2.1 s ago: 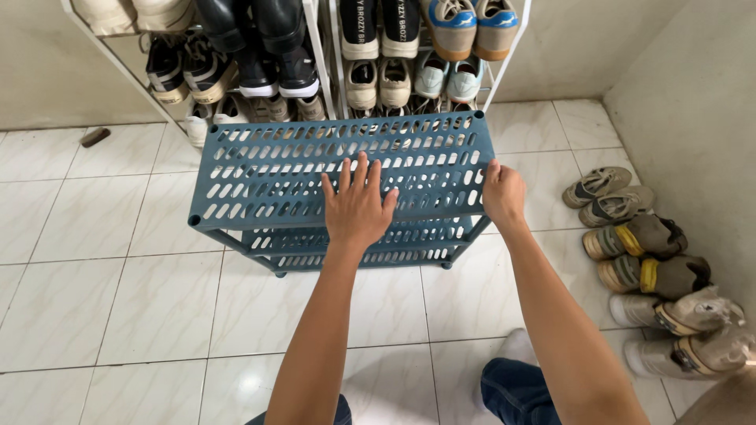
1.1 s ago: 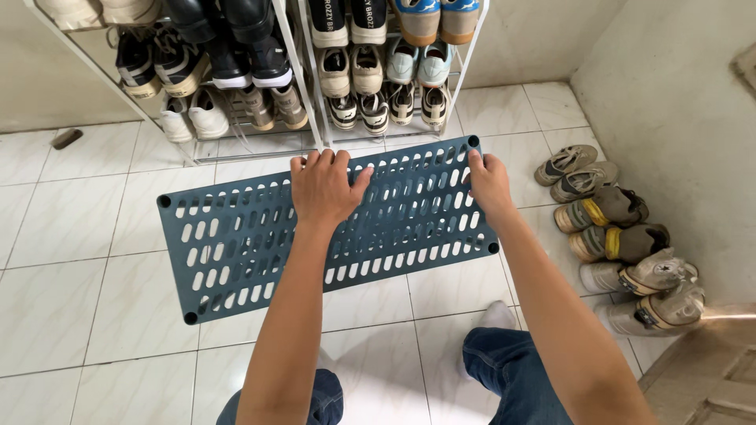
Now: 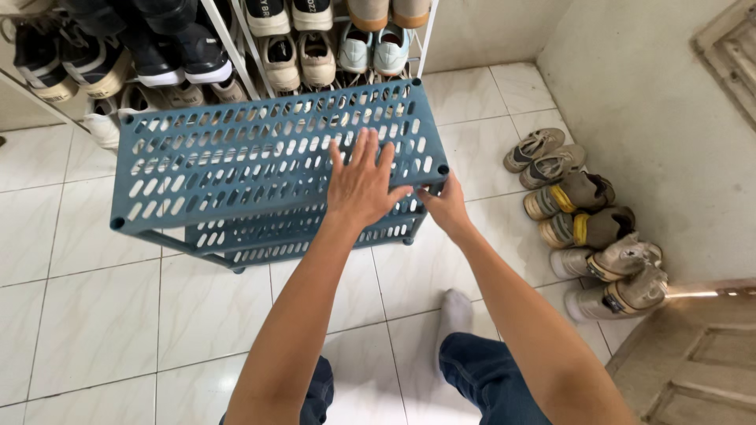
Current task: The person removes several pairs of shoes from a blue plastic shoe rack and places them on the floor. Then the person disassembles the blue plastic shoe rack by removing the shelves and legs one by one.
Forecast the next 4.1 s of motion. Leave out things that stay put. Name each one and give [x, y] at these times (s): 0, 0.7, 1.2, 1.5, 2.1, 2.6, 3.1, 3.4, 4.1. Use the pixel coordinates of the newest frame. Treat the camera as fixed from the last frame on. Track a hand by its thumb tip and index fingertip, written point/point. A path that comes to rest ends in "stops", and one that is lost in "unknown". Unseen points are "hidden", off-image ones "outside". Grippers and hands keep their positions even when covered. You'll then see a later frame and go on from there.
blue perforated plastic shelf: [279, 151] [284, 155] [284, 150] [285, 151] [306, 150] [309, 153] [306, 148] [316, 139] [320, 133]
blue plastic shoe rack: [307, 227] [312, 229] [310, 228] [309, 229] [327, 221] [308, 233] [308, 233] [308, 233] [333, 212]
left hand: [411, 191]/[395, 141] [383, 190]/[421, 147] [383, 178]/[420, 138] [389, 178]/[422, 136] [344, 214]/[328, 162] [297, 233]/[279, 186] [221, 224]/[152, 199] [232, 222]/[169, 190] [240, 211]/[233, 212]
right hand: [425, 194]/[424, 175] [422, 200]/[430, 189] [419, 205]/[436, 200] [418, 195]/[430, 193] [444, 178]/[475, 156] [342, 213]/[324, 188] [270, 218]/[246, 197] [281, 208]/[262, 189] [253, 217]/[228, 199]

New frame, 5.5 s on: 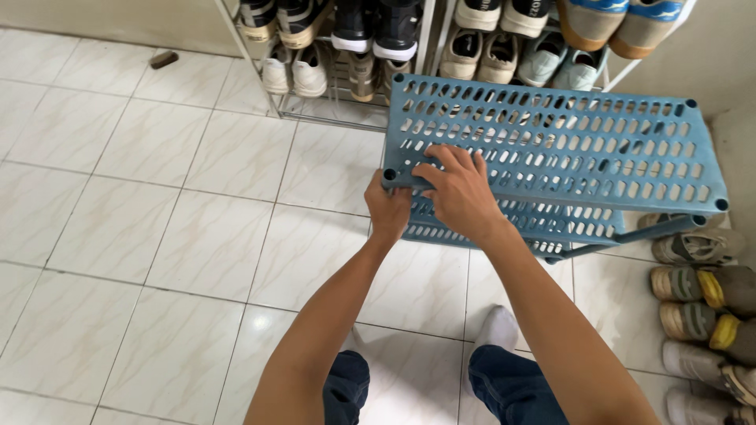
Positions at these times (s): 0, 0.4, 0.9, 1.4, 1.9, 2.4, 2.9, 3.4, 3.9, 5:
blue perforated plastic shelf: [550, 139] [555, 138] [554, 137] [553, 137] [553, 129] [553, 132] [559, 134] [558, 133] [559, 138] [559, 156]
left hand: [406, 179]/[403, 182] [400, 177]/[408, 184] [416, 184]/[413, 191] [411, 174]/[416, 184] [420, 185]/[421, 190] [422, 177]/[416, 184] [416, 192]/[407, 199] [407, 206]/[396, 202] [404, 205]/[407, 196] [400, 212]/[402, 192]
right hand: [428, 196]/[416, 174] [433, 194]/[417, 173] [436, 195]/[423, 175] [427, 193]/[424, 173] [431, 193]/[425, 177] [430, 191]/[427, 175] [433, 191]/[428, 176] [435, 189]/[430, 174] [434, 204]/[429, 183] [455, 204]/[448, 194]

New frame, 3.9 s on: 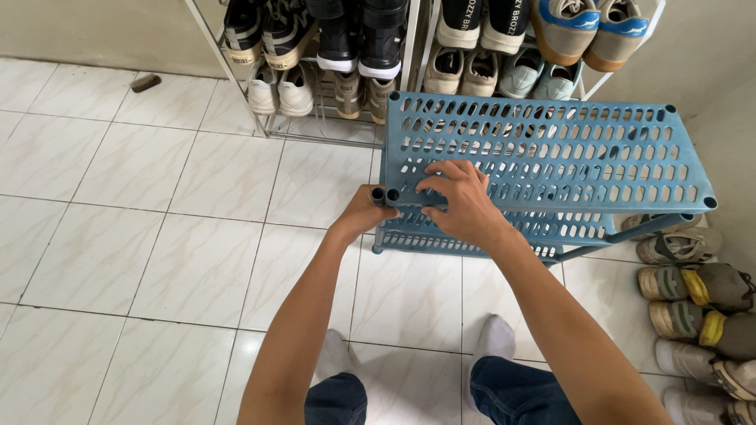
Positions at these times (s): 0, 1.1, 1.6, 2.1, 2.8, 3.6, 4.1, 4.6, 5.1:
blue perforated plastic shelf: [541, 149] [543, 165] [546, 166] [539, 157] [529, 157] [533, 164] stops
blue plastic shoe rack: [499, 224] [493, 228] [494, 228] [494, 228] [492, 211] [493, 213] stops
left hand: [397, 217]/[399, 208] [393, 224]/[394, 205] [382, 182]/[381, 181] [386, 138]/[380, 116] [404, 129]/[402, 142] [405, 135]/[400, 142] [411, 148]/[404, 162] [404, 137]/[404, 145] [409, 144]/[407, 153]
right hand: [426, 215]/[420, 194] [446, 214]/[439, 205] [442, 184]/[438, 171] [404, 121]/[409, 99] [398, 102]/[410, 124] [397, 107]/[412, 129] [398, 112]/[415, 133] [398, 109]/[412, 130] [397, 112]/[407, 129]

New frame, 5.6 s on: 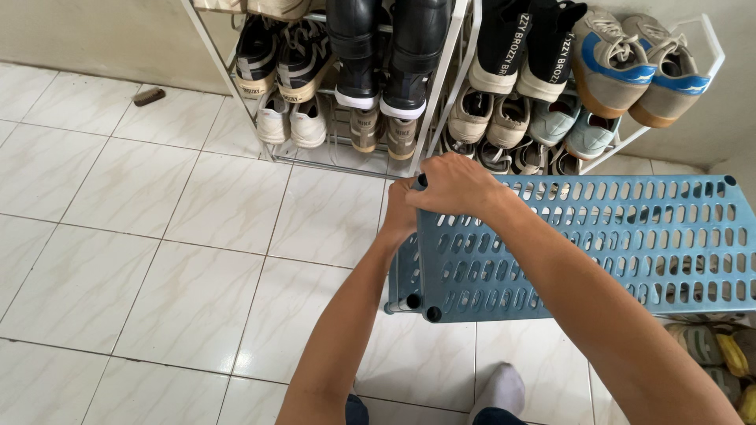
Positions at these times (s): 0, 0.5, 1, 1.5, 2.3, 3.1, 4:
blue perforated plastic shelf: [591, 244] [589, 244] [593, 244] [588, 244] [583, 241] [607, 265] [594, 250]
blue plastic shoe rack: [521, 275] [521, 275] [522, 275] [520, 273] [516, 265] [533, 301] [533, 301]
left hand: [436, 196]/[429, 202] [439, 200]/[429, 197] [436, 196]/[425, 199] [434, 198]/[424, 195] [411, 183]/[404, 193] [446, 203]/[449, 180] [543, 302]/[579, 276]
right hand: [417, 196]/[435, 182] [415, 195]/[432, 182] [413, 196]/[434, 180] [411, 197]/[433, 173] [400, 196]/[425, 174] [474, 225]/[490, 184] [673, 295]/[696, 269]

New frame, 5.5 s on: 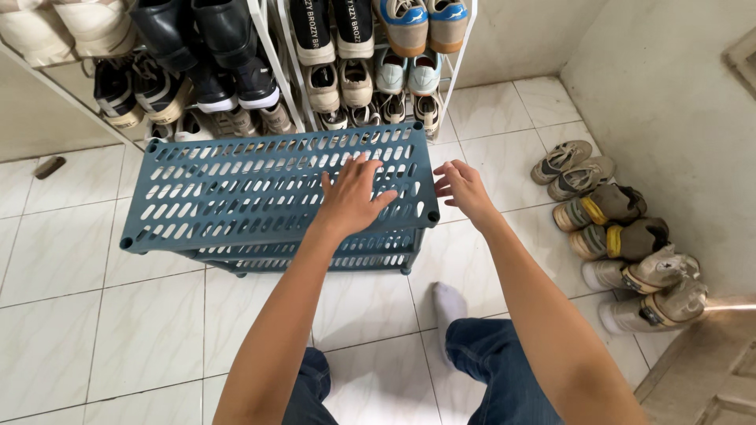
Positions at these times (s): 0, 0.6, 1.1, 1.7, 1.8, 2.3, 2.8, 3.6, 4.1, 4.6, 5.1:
blue perforated plastic shelf: [281, 187] [286, 173] [287, 175] [292, 178] [292, 177] [286, 178] [281, 181] [280, 176] [279, 179] [279, 177] [282, 160]
blue plastic shoe rack: [310, 242] [316, 216] [315, 223] [320, 221] [319, 222] [316, 226] [312, 229] [313, 224] [311, 233] stops
left hand: [394, 195]/[376, 162] [430, 164]/[413, 115] [426, 144]/[410, 136] [429, 142]/[410, 133] [431, 140]/[410, 135] [428, 147]/[410, 135] [428, 138]/[407, 128] [428, 136]/[408, 126] [426, 145]/[407, 129] [426, 138]/[408, 127] [427, 109]/[401, 82]
right hand: [448, 164]/[436, 173] [407, 158]/[409, 137] [399, 157]/[404, 160] [404, 155]/[407, 157] [401, 156]/[407, 162] [407, 164]/[403, 155] [407, 153]/[408, 155] [402, 154]/[404, 140] [408, 163]/[400, 145] [402, 162]/[404, 151] [419, 149]/[419, 124]

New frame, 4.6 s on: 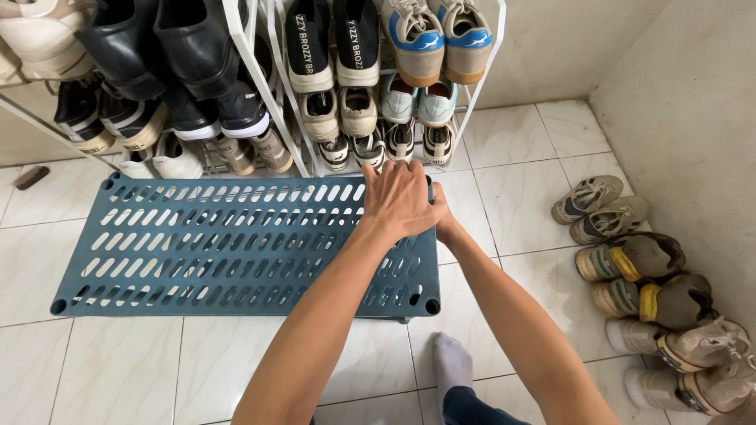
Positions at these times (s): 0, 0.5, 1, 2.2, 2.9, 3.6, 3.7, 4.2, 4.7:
blue perforated plastic shelf: [257, 242] [259, 226] [236, 233] [259, 295] [339, 249] [303, 252] [282, 269] [153, 345] [79, 307]
blue plastic shoe rack: [304, 276] [303, 282] [298, 283] [316, 279] [366, 231] [353, 246] stops
left hand: [433, 198]/[413, 182] [435, 169]/[405, 135] [419, 157]/[401, 144] [298, 272]/[305, 251] [379, 235]/[388, 219] [353, 244]/[363, 218] [334, 257]/[344, 232] [119, 338]/[11, 334] [124, 329]/[89, 294]
right hand: [407, 207]/[410, 194] [427, 201]/[428, 171] [410, 181]/[418, 140] [422, 291]/[413, 270] [499, 216]/[502, 209] [442, 241]/[441, 197] [417, 256]/[418, 222] [272, 323]/[283, 289] [200, 307]/[212, 283]

